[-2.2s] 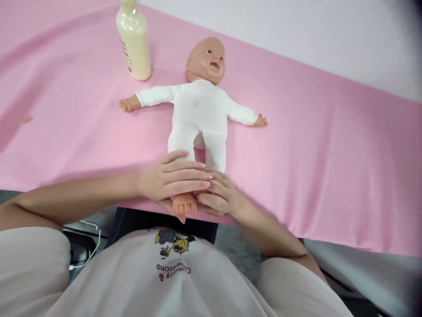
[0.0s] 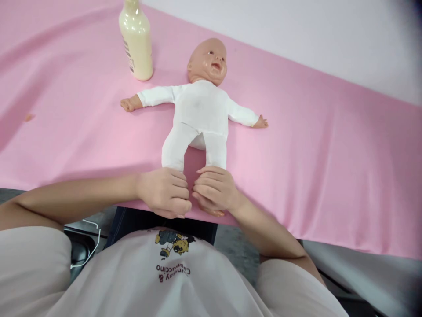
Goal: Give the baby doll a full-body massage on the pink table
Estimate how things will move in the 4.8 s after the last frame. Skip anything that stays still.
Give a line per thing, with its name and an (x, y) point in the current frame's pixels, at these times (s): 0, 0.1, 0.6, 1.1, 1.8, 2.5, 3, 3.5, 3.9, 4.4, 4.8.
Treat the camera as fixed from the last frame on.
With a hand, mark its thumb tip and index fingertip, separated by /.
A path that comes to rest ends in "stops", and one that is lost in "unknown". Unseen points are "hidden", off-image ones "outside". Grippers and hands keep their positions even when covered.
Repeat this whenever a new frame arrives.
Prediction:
baby doll in white bodysuit: (201, 119) (201, 119) (201, 119) (201, 119) (200, 120) (197, 120) (192, 117) (194, 116) stops
left hand: (185, 215)/(178, 209) (184, 221)/(177, 209) (189, 209)/(184, 212) (193, 198)/(197, 198) (187, 209)/(193, 203) (195, 212)/(213, 192) (197, 186)/(215, 169) (197, 179)/(214, 160) (197, 178)/(208, 165) (199, 177)/(208, 174) (199, 171)/(207, 171)
right hand: (191, 192)/(197, 194) (195, 183)/(199, 188) (199, 174)/(199, 181) (212, 161)/(230, 137) (228, 150)/(233, 137) (236, 149)/(233, 142) (276, 171)/(246, 156) (196, 186)/(205, 181) (190, 200)/(198, 181) (202, 193)/(204, 184) (204, 189)/(205, 186)

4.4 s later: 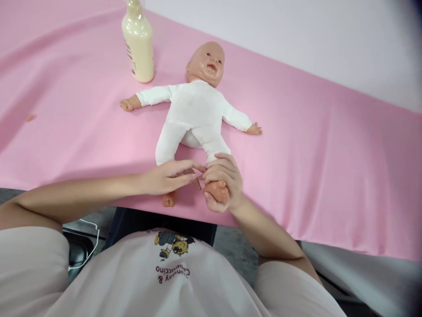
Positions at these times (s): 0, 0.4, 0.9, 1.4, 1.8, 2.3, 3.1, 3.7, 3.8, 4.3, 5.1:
left hand: (199, 178)/(209, 175) (199, 171)/(207, 172) (198, 171)/(205, 174) (198, 173)/(197, 182) (196, 203)/(187, 206) (196, 202)/(195, 208) (196, 172)/(191, 185) (197, 165)/(191, 178) (197, 165)/(191, 178) (198, 169)/(190, 182) (195, 195)/(187, 200)
right hand: (202, 193)/(204, 185) (204, 189)/(206, 186) (198, 191)/(197, 190) (209, 200)/(201, 192) (200, 203)/(201, 194) (214, 225)/(199, 196) unknown

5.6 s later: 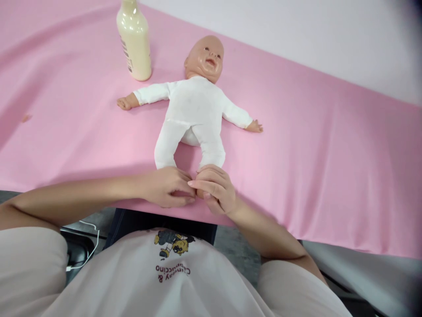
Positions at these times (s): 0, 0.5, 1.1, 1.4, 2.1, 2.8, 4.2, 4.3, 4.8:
left hand: (193, 199)/(188, 205) (193, 198)/(184, 204) (196, 196)/(185, 201) (199, 192)/(182, 196) (198, 171)/(186, 182) (199, 172)/(185, 184) (197, 189)/(184, 194) (195, 191)/(186, 196) (195, 191)/(183, 197)
right hand: (204, 191)/(187, 185) (213, 198)/(187, 181) (186, 205)/(195, 166) (182, 196)/(188, 166) (191, 175)/(187, 163) (191, 195)/(195, 181) (202, 190)/(198, 188) (202, 189)/(197, 187) (205, 190)/(192, 184)

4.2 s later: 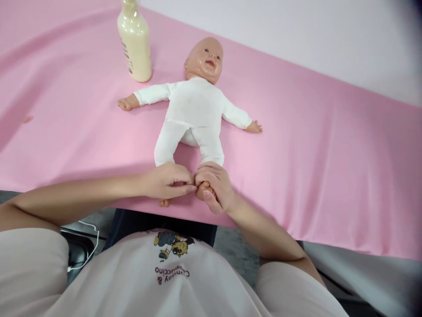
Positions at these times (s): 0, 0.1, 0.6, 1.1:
right hand: (201, 190)/(198, 188) (202, 189)/(197, 187) (205, 190)/(192, 185) (198, 196)/(182, 182)

